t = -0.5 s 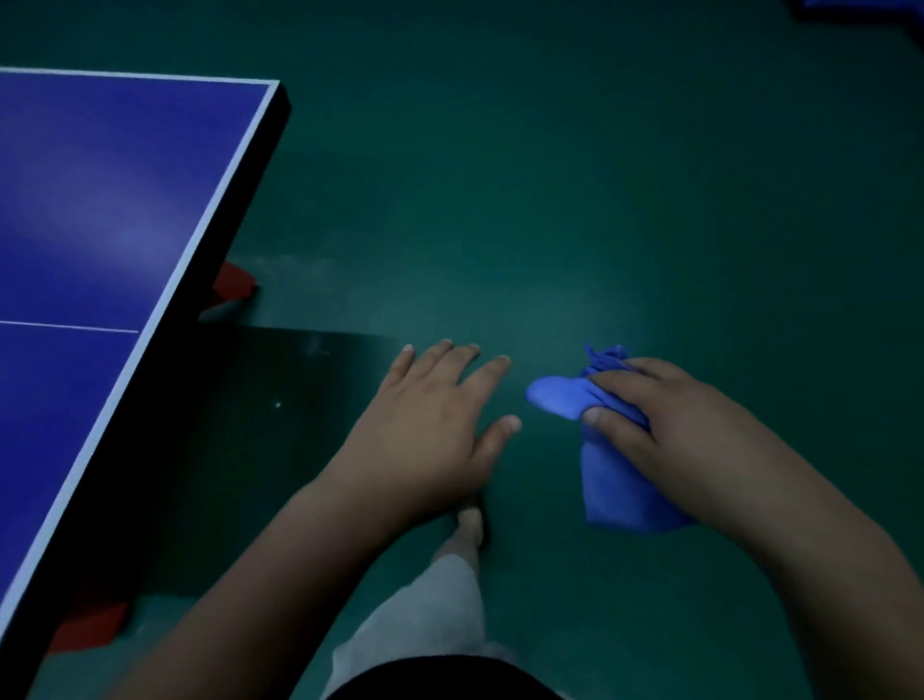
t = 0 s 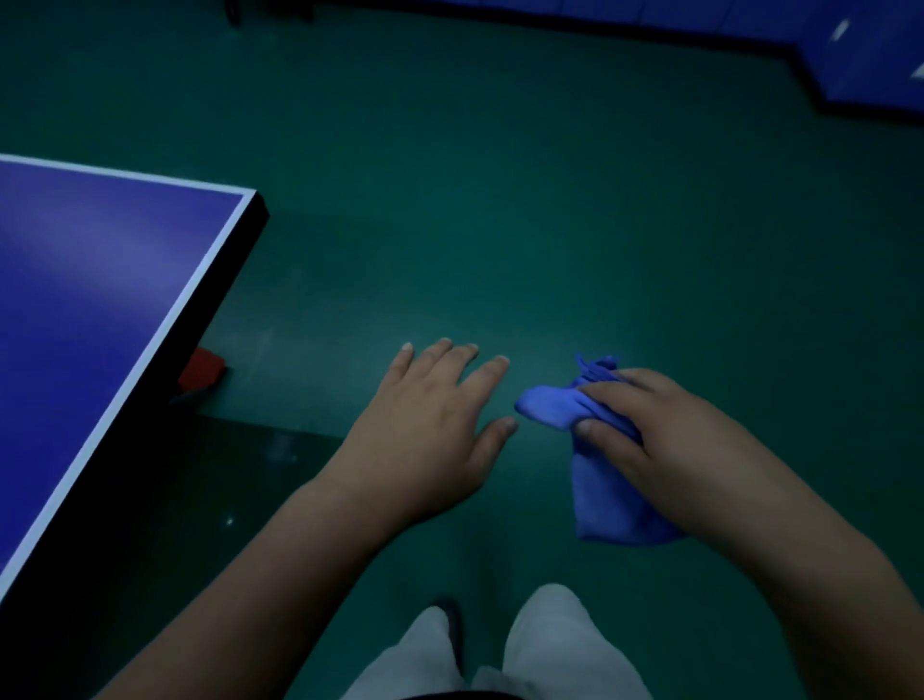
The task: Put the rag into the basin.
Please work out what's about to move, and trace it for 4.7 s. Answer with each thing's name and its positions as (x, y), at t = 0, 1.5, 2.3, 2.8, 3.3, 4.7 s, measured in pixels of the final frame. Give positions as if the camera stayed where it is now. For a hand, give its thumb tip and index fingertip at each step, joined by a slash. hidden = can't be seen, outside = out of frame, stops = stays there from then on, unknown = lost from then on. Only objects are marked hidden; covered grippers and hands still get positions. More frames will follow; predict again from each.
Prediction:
blue rag: (598, 450) outside outside outside outside outside
left hand: (512, 420)/(498, 357) outside outside outside outside outside
right hand: (579, 422)/(567, 400) outside outside outside outside outside

